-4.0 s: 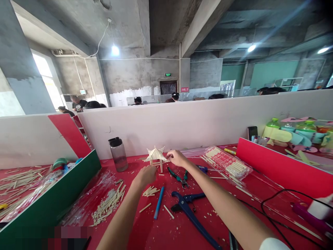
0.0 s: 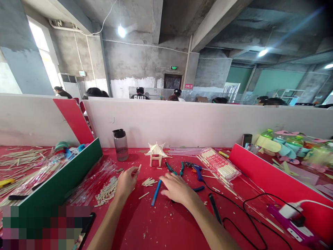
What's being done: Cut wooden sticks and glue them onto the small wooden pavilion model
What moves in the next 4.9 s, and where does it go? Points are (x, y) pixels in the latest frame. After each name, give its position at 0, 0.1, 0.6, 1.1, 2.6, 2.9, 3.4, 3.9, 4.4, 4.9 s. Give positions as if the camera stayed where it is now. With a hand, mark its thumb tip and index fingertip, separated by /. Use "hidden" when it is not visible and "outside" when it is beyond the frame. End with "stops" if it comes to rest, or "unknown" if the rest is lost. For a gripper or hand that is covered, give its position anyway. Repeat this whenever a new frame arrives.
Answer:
short wooden stick: (139, 169) (138, 168) (134, 166) (143, 170) (160, 178) (161, 178) (162, 177) (160, 180) (159, 181) (158, 183)
short wooden stick: hidden hidden hidden hidden hidden hidden hidden (148, 187) (151, 186) (157, 185)
left hand: (138, 171)/(140, 170) (137, 170)/(138, 169) (133, 169)/(135, 168) (144, 172)/(146, 171) (157, 185)/(160, 182) (157, 185)/(160, 182) (159, 186)/(162, 182) (143, 192)/(146, 193) (153, 182)/(153, 184) (160, 182)/(156, 180)
right hand: (163, 191)/(158, 181) (151, 186)/(146, 181) (141, 178)/(138, 181) (146, 171)/(143, 167) (161, 175)/(160, 171) (162, 174)/(162, 169) (162, 175)/(163, 174) (160, 178)/(161, 175) (159, 178)/(159, 176) (158, 180)/(159, 177)

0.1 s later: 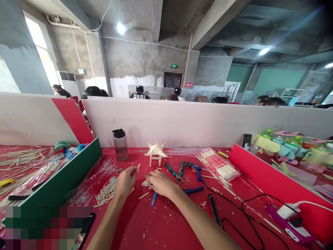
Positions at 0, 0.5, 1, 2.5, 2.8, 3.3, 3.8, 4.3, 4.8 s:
short wooden stick: (138, 169) (134, 166) (144, 171) (160, 179) (161, 179) (162, 179) (160, 181) (159, 182) (158, 184)
short wooden stick: hidden hidden hidden hidden hidden hidden (149, 188) (151, 187) (157, 186)
left hand: (137, 171)/(139, 170) (134, 169)/(135, 168) (144, 173)/(146, 172) (157, 186)/(160, 183) (157, 186)/(160, 183) (159, 187)/(162, 183) (143, 193)/(146, 194) (153, 183)/(153, 185) (160, 183)/(157, 181)
right hand: (151, 187)/(146, 181) (141, 178)/(138, 181) (146, 172)/(144, 168) (162, 176)/(161, 172) (162, 176)/(162, 170) (162, 177)/(163, 175) (161, 179)/(161, 176) (159, 180)/(160, 177) (159, 181)/(159, 178)

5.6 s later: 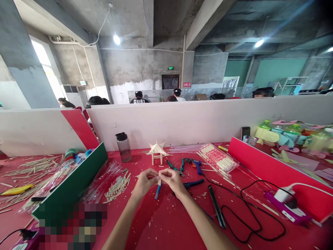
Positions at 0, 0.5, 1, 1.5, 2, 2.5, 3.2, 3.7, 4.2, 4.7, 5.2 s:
short wooden stick: (160, 178) (161, 177) (162, 176) (162, 173) (158, 171) (154, 177) stops
short wooden stick: (158, 180) (159, 178) (154, 181) (152, 183) (150, 185) (150, 185) (150, 185) hidden hidden hidden hidden
left hand: (161, 177)/(158, 177) (162, 178)/(160, 175) (154, 185)/(154, 184) (160, 178)/(160, 176) (156, 170)/(156, 169) (153, 172)/(152, 172) (156, 177)/(154, 175) (156, 177)/(155, 177) stops
right hand: (159, 175)/(159, 174) (160, 173)/(161, 172) (162, 172)/(162, 170) (165, 169)/(165, 167) (162, 170)/(164, 171) (155, 179)/(157, 180) (154, 185)/(151, 184) (154, 185)/(151, 184) (155, 185)/(151, 184) (155, 184)/(155, 186) (156, 184)/(155, 186)

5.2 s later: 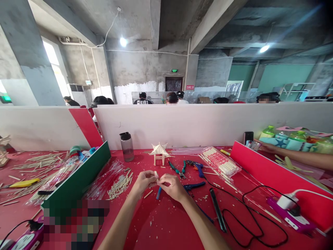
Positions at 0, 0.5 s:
right hand: (158, 184)/(157, 186) (157, 182)/(161, 179)

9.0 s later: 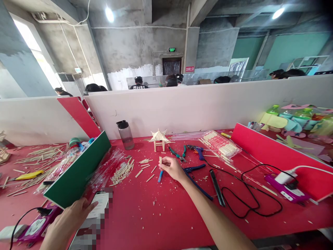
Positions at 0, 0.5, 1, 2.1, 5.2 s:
black smartphone: (95, 219) hidden hidden (100, 201) (164, 128)

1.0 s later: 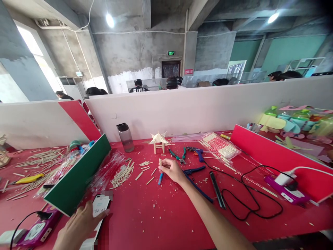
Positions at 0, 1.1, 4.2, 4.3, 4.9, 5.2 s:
small wooden pavilion model: (159, 142) (159, 142) (159, 143) (157, 142) (145, 140) (143, 139)
black smartphone: hidden (100, 205) (163, 131) stops

